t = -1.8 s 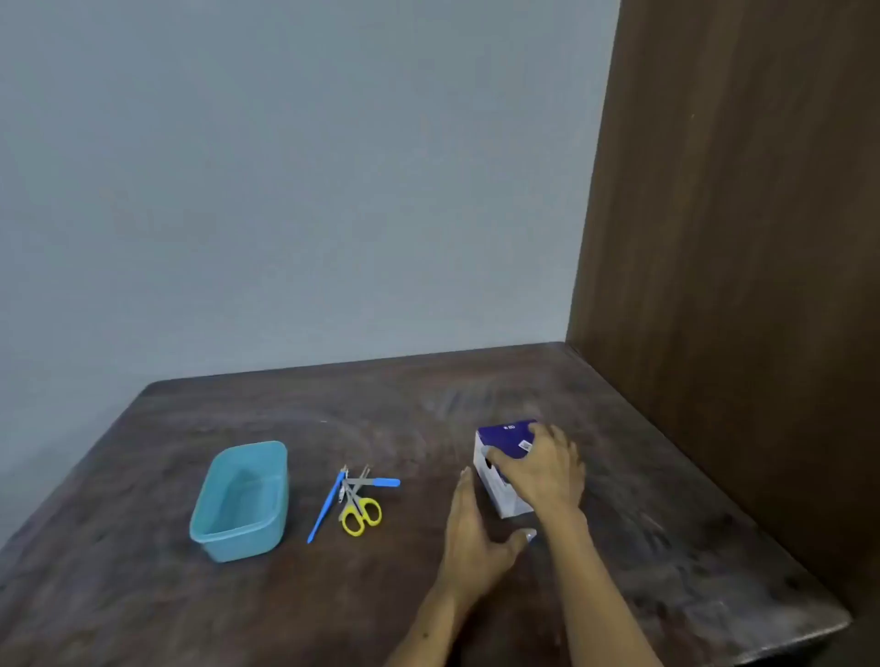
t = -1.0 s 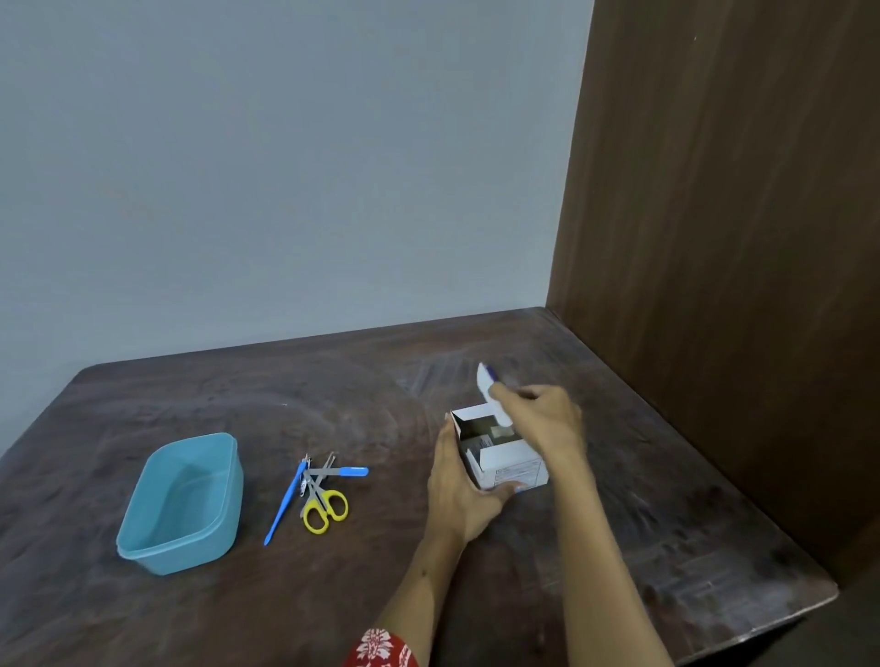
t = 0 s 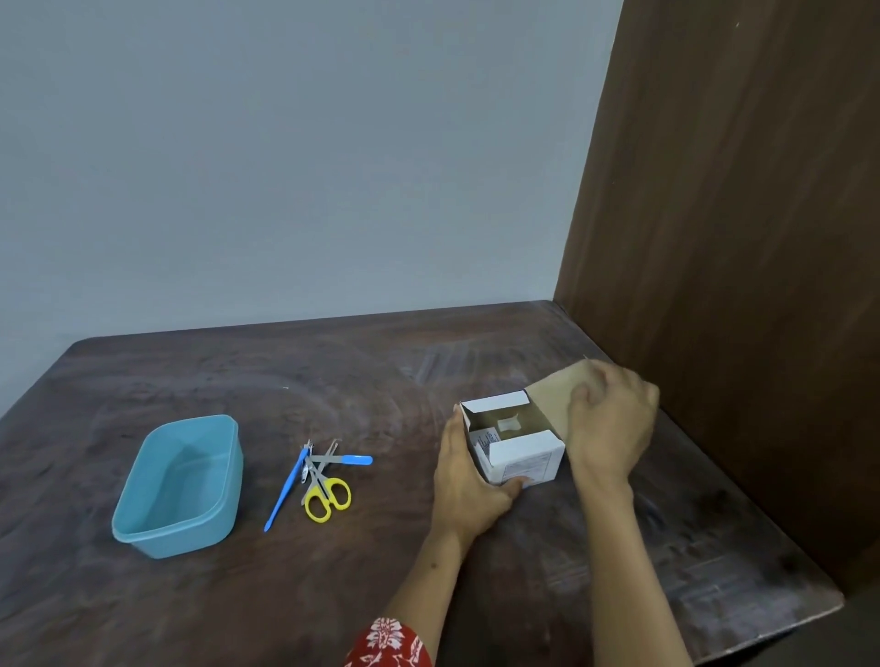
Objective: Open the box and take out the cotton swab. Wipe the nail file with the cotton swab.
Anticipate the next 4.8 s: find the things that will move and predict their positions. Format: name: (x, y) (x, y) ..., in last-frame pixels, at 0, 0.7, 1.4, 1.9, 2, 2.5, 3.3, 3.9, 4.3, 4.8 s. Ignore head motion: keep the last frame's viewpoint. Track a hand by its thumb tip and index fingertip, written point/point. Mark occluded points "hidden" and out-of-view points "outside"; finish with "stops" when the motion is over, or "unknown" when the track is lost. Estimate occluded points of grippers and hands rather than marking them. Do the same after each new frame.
purple and white cardboard box: (513, 439) (504, 438) (514, 438) (510, 437) (508, 436) (496, 431) (499, 431) (519, 434) stops
small white cotton swab: (509, 424) (584, 410) (671, 393) hidden hidden hidden hidden hidden hidden hidden
left hand: (527, 485)/(469, 407) (528, 478)/(458, 408) (529, 482)/(458, 406) (528, 482)/(462, 408) (531, 479)/(463, 408) (523, 465)/(474, 408) (524, 472)/(463, 401) (441, 523)/(428, 472) (346, 546)/(363, 509) (337, 553)/(365, 511)
right hand: (591, 386)/(596, 362) (507, 439)/(504, 434) (673, 408)/(677, 389) (550, 374)/(549, 373) (523, 388)/(525, 385) (482, 417)/(491, 400) (486, 432)/(480, 444) (461, 426)/(437, 421) (384, 468)/(365, 445) (363, 467)/(350, 448)

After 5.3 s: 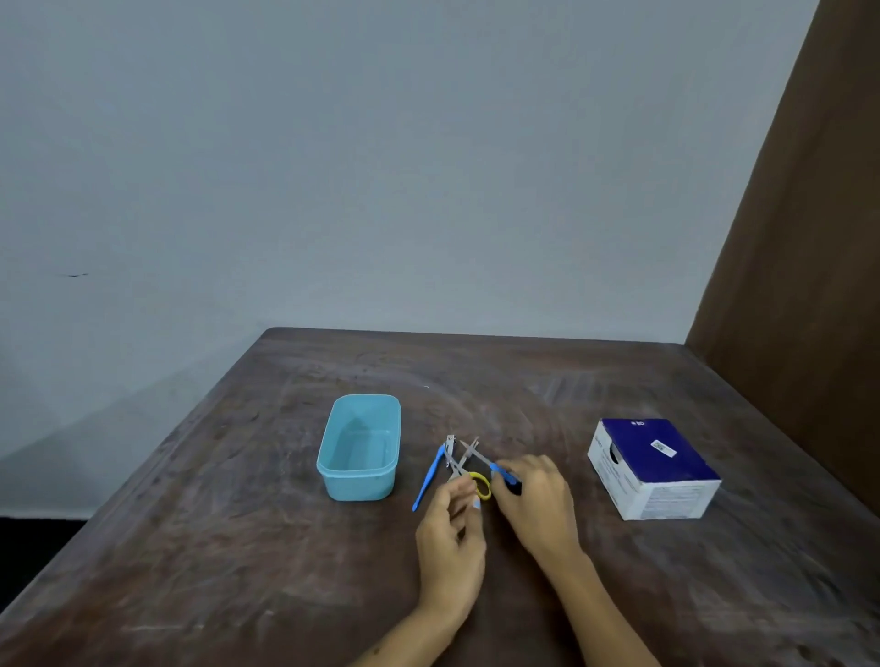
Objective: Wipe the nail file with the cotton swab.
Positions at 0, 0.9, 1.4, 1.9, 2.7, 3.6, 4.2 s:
small white cotton swab: hidden hidden (489, 426) (500, 432) (503, 433) (503, 436) (499, 451)
metal nail file with blue handle: (491, 465) (480, 423) (485, 431) (501, 436) (502, 437) (503, 438) (501, 444)
left hand: (474, 503)/(477, 480) (486, 451)/(492, 433) (487, 452)/(494, 442) (491, 457)/(499, 439) (489, 462)/(501, 445) (495, 474)/(506, 455) (495, 484)/(509, 459)
right hand: (498, 475)/(495, 469) (501, 447)/(485, 429) (499, 446)/(496, 424) (505, 435)/(507, 424) (505, 438)/(505, 434) (506, 444)/(506, 433) (502, 456)/(503, 449)

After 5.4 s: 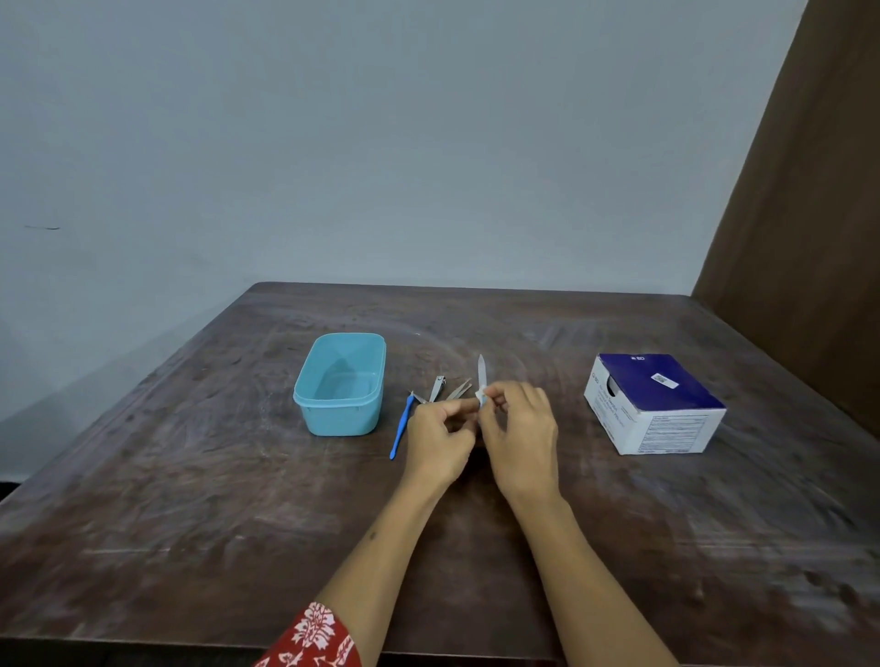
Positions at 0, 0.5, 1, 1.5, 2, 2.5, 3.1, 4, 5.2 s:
left hand: (471, 423)/(482, 401) (459, 433)/(478, 398) (460, 427)/(482, 392) (461, 423)/(485, 392) (458, 420)/(483, 392) (465, 409)/(486, 388) (465, 402)/(489, 398) (464, 400)/(484, 388) (472, 401)/(482, 393)
right hand: (488, 406)/(486, 398) (482, 426)/(483, 416) (486, 418)/(485, 410) (483, 415)/(484, 412) (480, 424)/(482, 420) (487, 415)/(482, 410) (486, 413)/(483, 404) (486, 416)/(482, 405) (483, 405)/(485, 401)

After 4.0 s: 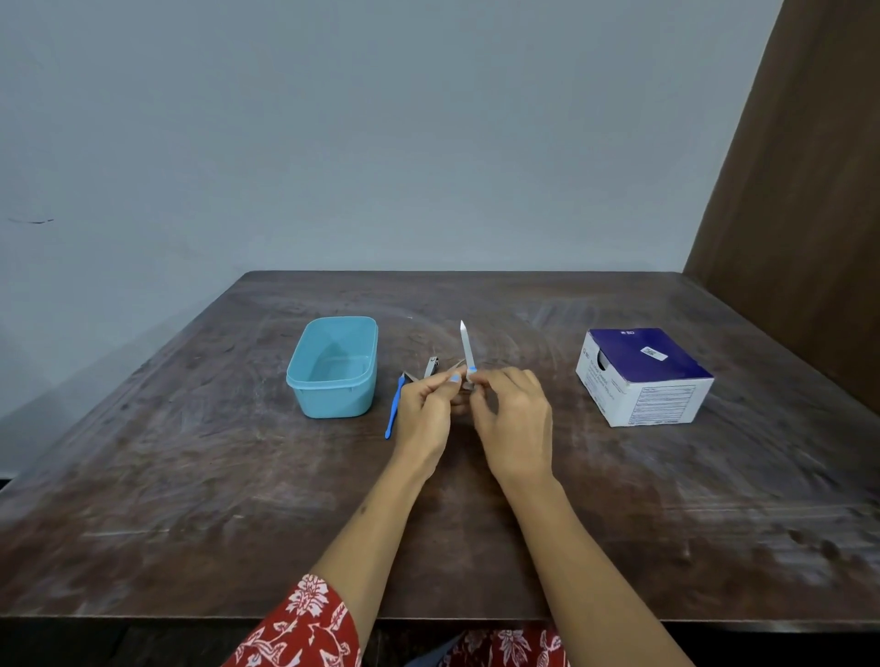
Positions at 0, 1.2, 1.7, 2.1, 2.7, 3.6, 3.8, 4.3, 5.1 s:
small white cotton swab: (470, 378) (473, 378) (466, 392) (468, 389) (477, 377) (512, 357) (493, 373) (495, 372) (503, 357)
metal nail file with blue handle: (469, 360) (469, 363) (469, 362) (471, 363) (480, 363) (502, 385) (495, 375) (495, 373) (496, 382)
left hand: (455, 377)/(475, 366) (464, 378)/(473, 370) (458, 382)/(464, 367) (460, 381)/(470, 366) (472, 398)/(483, 377) (489, 414)/(497, 395) (485, 409)/(493, 392) stops
right hand: (478, 393)/(474, 383) (474, 381)/(476, 378) (469, 398)/(468, 393) (470, 396)/(473, 392) (479, 385)/(480, 376) (523, 366)/(518, 354) (497, 382)/(498, 373) (500, 379)/(499, 374) (508, 371)/(505, 362)

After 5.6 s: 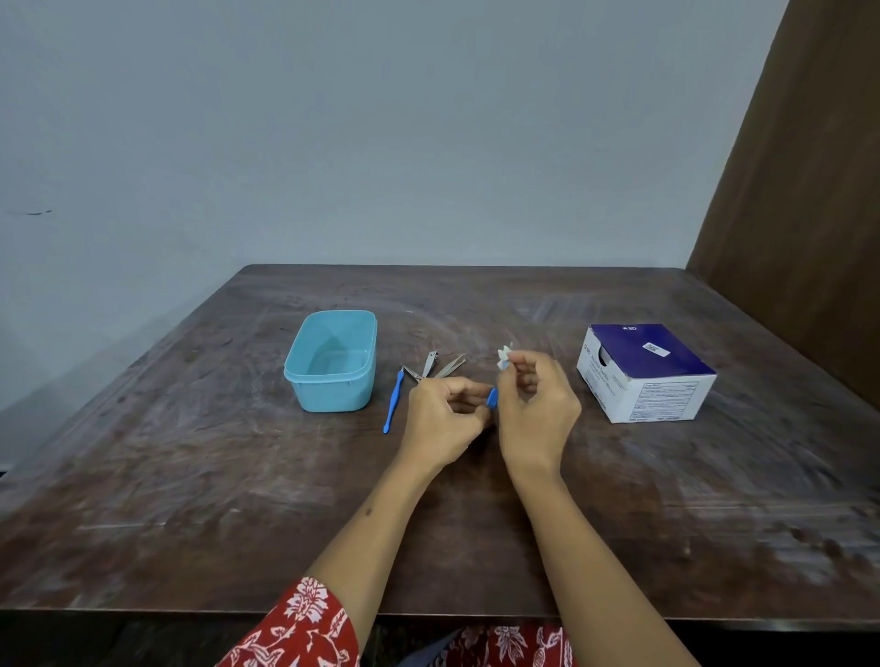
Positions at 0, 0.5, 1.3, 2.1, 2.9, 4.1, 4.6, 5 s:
small white cotton swab: (505, 355) (520, 349) (481, 369) (495, 368) (493, 362) (474, 377) (474, 371) (476, 388)
metal nail file with blue handle: (499, 378) (504, 381) (484, 359) (498, 365) (499, 359) (470, 354) stops
left hand: (485, 411)/(495, 390) (487, 411)/(497, 390) (470, 395)/(479, 374) (478, 410)/(493, 389) (474, 402)/(492, 375) (460, 375)/(470, 359) (466, 362)/(481, 363) (466, 362)/(472, 353)
right hand: (508, 368)/(506, 357) (528, 361)/(526, 351) (487, 377)/(483, 359) (500, 374)/(497, 361) (498, 373)/(494, 358) (481, 384)/(473, 376) (481, 380)/(473, 368) (479, 389)/(475, 384)

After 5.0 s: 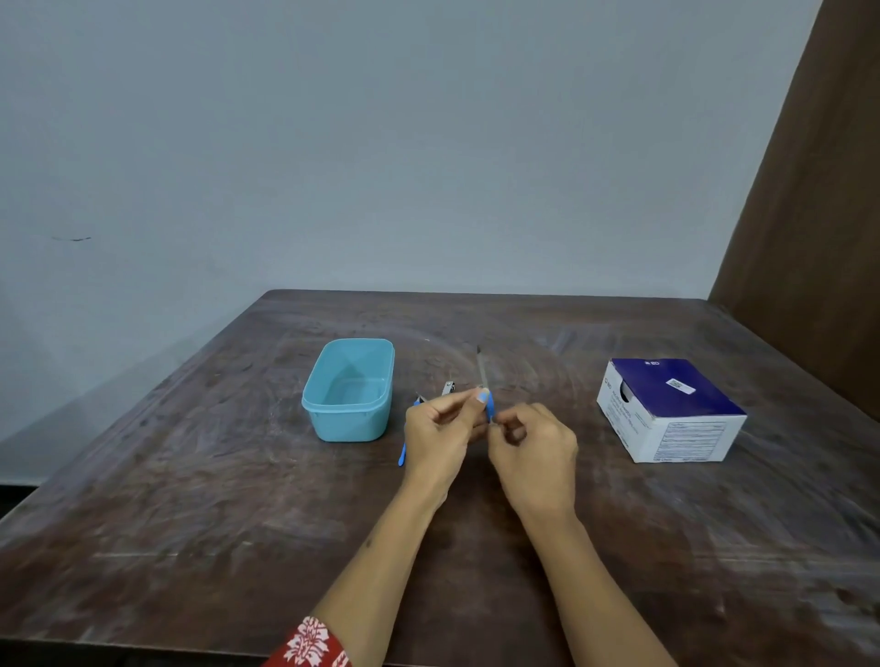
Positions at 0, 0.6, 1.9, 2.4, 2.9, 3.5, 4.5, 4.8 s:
small white cotton swab: (494, 422) (489, 421) (494, 411) (513, 401) (533, 390) (502, 398) (490, 420) (489, 411)
metal nail file with blue handle: (485, 386) (483, 386) (491, 389) (516, 398) (522, 413) (502, 399) (486, 393) (485, 391)
left hand: (484, 395)/(490, 387) (477, 391)/(488, 393) (490, 419)/(494, 399) (504, 440)/(514, 424) (500, 439)/(517, 420) (484, 429)/(502, 398) (481, 418)/(499, 401) (481, 400)/(501, 407)
right hand: (497, 423)/(493, 418) (494, 426)/(489, 420) (498, 414)/(495, 401) (515, 410)/(515, 400) (540, 401)/(538, 387) (511, 407)/(505, 391) (490, 430)/(494, 424) (494, 423)/(488, 407)

